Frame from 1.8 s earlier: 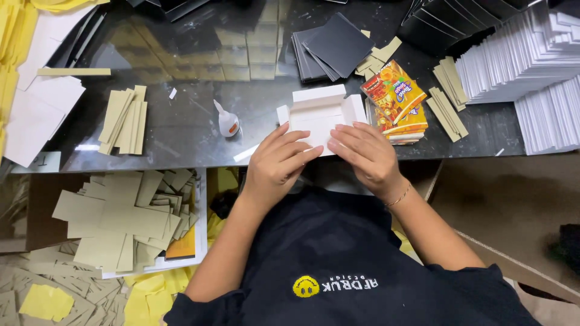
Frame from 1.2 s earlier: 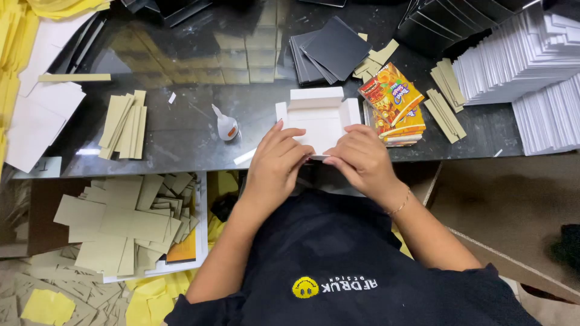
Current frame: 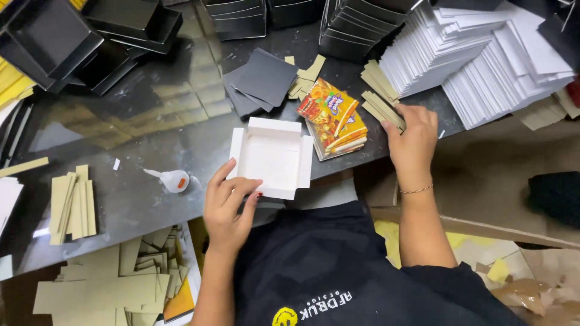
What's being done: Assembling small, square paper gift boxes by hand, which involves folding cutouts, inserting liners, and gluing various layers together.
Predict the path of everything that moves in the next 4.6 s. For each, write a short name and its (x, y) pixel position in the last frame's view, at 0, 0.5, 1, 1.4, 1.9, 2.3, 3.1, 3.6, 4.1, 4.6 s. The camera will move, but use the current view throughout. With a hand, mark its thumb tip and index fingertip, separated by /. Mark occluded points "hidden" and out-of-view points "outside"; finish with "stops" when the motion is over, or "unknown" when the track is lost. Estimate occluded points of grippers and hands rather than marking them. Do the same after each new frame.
black and white folded paper box: (271, 158) (272, 158) (272, 160) (270, 159) (261, 159) (255, 162) (265, 161) stops
square card liner with white back: hidden hidden hidden (324, 110) (319, 155) (282, 153) (268, 156) (267, 161) (263, 162) (261, 163)
left hand: (259, 188)/(260, 182) (261, 188)/(261, 182) (259, 189)/(259, 183) (258, 190)/(258, 183) (263, 177)/(248, 149) (253, 169)/(246, 151) (256, 187)/(261, 187) (260, 187)/(261, 190) (266, 186)/(265, 192) (268, 187)/(268, 192)
right hand: (386, 121)/(397, 107) (385, 123)/(395, 106) (322, 130)/(329, 88) (324, 133)/(329, 86) (358, 159)/(308, 131) (317, 153)/(314, 140) (287, 138)/(283, 134) (280, 140)/(276, 137) (276, 143)/(273, 138) (275, 139)/(282, 132)

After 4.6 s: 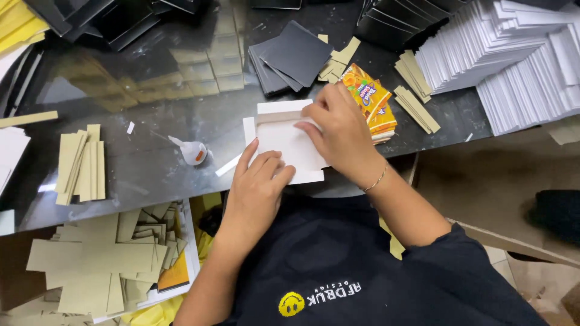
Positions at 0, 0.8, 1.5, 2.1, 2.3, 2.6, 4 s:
square card liner with white back: (285, 145) (291, 142) (291, 142) (285, 143) (285, 143) (279, 133) (286, 141)
tan cardboard strip: hidden hidden (417, 98) (383, 109) (304, 148) (276, 158) hidden
left hand: (290, 171)/(289, 177) (290, 177)/(295, 163) (282, 179)/(288, 165) (266, 177)/(280, 159) (263, 176)/(273, 144) (256, 169)/(269, 140) (272, 167)/(282, 170)
right hand: (302, 121)/(310, 115) (416, 110)/(425, 102) (424, 106)/(430, 98) (387, 107)/(393, 102) (311, 139)/(311, 136) (279, 158)/(278, 159) (344, 145)/(344, 128)

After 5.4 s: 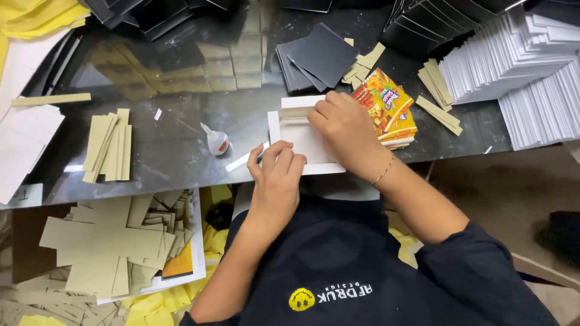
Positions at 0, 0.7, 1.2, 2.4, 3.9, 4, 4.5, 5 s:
square card liner with white back: (304, 142) (305, 140) (307, 141) (307, 141) (308, 136) (308, 137) (313, 139) (315, 134)
tan cardboard strip: (301, 113) (299, 110) (303, 113) (303, 113) (322, 117) (323, 117) (327, 118) (331, 119)
tan cardboard strip: hidden hidden hidden (311, 209) (320, 168) (318, 169) (326, 166) (319, 170)
left hand: (293, 163)/(302, 167) (294, 165)/(303, 166) (250, 191)/(269, 176) (276, 207)/(284, 196) (298, 169)/(299, 173) (297, 169)/(299, 173) (295, 164)/(300, 171) (295, 163)/(304, 168)
right hand: (313, 114)/(313, 121) (310, 118)/(314, 111) (375, 119)/(377, 115) (340, 212)/(333, 196) (334, 155)/(342, 159) (333, 156)/(339, 161) (348, 148)/(345, 159) (329, 180)/(329, 170)

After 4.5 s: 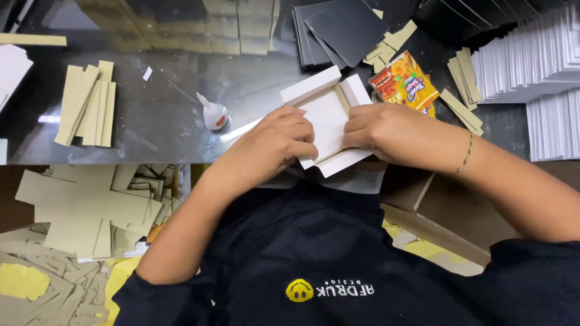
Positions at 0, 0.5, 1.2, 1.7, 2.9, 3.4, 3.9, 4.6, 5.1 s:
square card liner with white back: (324, 122) (328, 118) (311, 124) (312, 125) (318, 131) (333, 123) (325, 126) (319, 133) (318, 133)
tan cardboard strip: (343, 101) (349, 103) (335, 107) (335, 107) (349, 119) (361, 105) hidden hidden hidden
tan cardboard strip: hidden hidden (80, 91) (82, 94) (271, 180) (345, 131) (307, 93) (295, 94) (293, 97)
left hand: (302, 149)/(307, 157) (301, 148)/(311, 155) (76, 115)/(53, 103) (63, 116)/(62, 115) (220, 184)/(229, 180) (295, 151)/(313, 135) (281, 125)/(297, 124) (283, 128)/(289, 134) (285, 127)/(289, 135)
right hand: (362, 137)/(357, 149) (336, 170)/(337, 159) (325, 184)/(314, 150) (323, 182)/(313, 156) (338, 216)/(312, 194) (359, 125)/(354, 125) (318, 81)/(314, 83) (306, 97)/(310, 98) (307, 99)/(312, 98)

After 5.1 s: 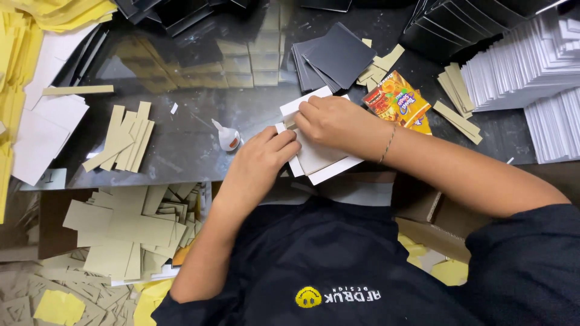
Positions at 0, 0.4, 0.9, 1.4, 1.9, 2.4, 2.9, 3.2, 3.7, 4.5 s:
square card liner with white back: (317, 149) (321, 143) (317, 141) (322, 143) (326, 148) (325, 142) (319, 137) (317, 138) (317, 135) (311, 134)
tan cardboard strip: hidden hidden hidden hidden hidden (355, 141) (341, 115) (342, 123) (339, 119) (336, 121)
tan cardboard strip: (295, 120) (305, 116) (301, 116) (299, 117) (305, 115) (312, 113) (311, 112) (313, 113) (310, 113) (307, 116)
left hand: (288, 146)/(292, 153) (290, 145)/(292, 153) (291, 143)/(291, 152) (291, 144)/(291, 152) (294, 146)/(296, 153) (290, 147)/(298, 149) (313, 178)/(311, 168) (304, 170)/(308, 168) (298, 172)/(310, 158) (316, 168)/(316, 158)
right hand: (307, 121)/(311, 120) (319, 112)/(325, 115) (312, 109)/(315, 106) (307, 112)/(309, 108) (301, 118)/(299, 112) (322, 114)/(318, 91) (350, 166)/(345, 149) (339, 165)/(339, 156) (344, 156)/(342, 158) (328, 149)/(330, 150)

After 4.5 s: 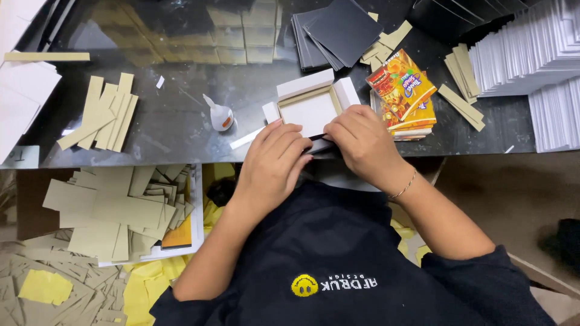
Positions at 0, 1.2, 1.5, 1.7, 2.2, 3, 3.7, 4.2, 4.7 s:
black and white folded paper box: (312, 113) (311, 114) (319, 146) (324, 138) (326, 125) (315, 121) (314, 121) (316, 120) (318, 139)
square card liner with white back: (309, 115) (309, 119) (318, 151) (324, 144) (324, 130) (313, 124) (312, 123) (314, 124) (316, 141)
tan cardboard strip: hidden hidden (320, 119) (333, 116) (347, 110) (340, 109) (338, 108) (341, 112) (332, 164)
tan cardboard strip: (336, 101) (337, 107) hidden hidden hidden hidden hidden hidden (300, 116)
tan cardboard strip: hidden hidden hidden hidden (317, 113) (311, 108) (310, 106) (312, 106) (333, 126)
tan cardboard strip: (304, 96) (306, 99) (341, 160) (342, 159) hidden hidden hidden hidden hidden
left hand: (313, 152)/(313, 142) (315, 154)/(311, 149) (297, 135)/(292, 140) (298, 124)/(298, 130) (322, 171)/(320, 155) (299, 149)/(308, 141) (309, 151)/(308, 145) (308, 150)/(306, 147) (294, 152)/(292, 154)
right hand: (326, 132)/(328, 134) (318, 152)/(323, 147) (353, 147)/(338, 147) (356, 145)/(345, 149) (347, 139)/(344, 146) (325, 136)/(324, 136) (319, 151)/(317, 132) (321, 147)/(324, 143) (349, 140)/(340, 139)

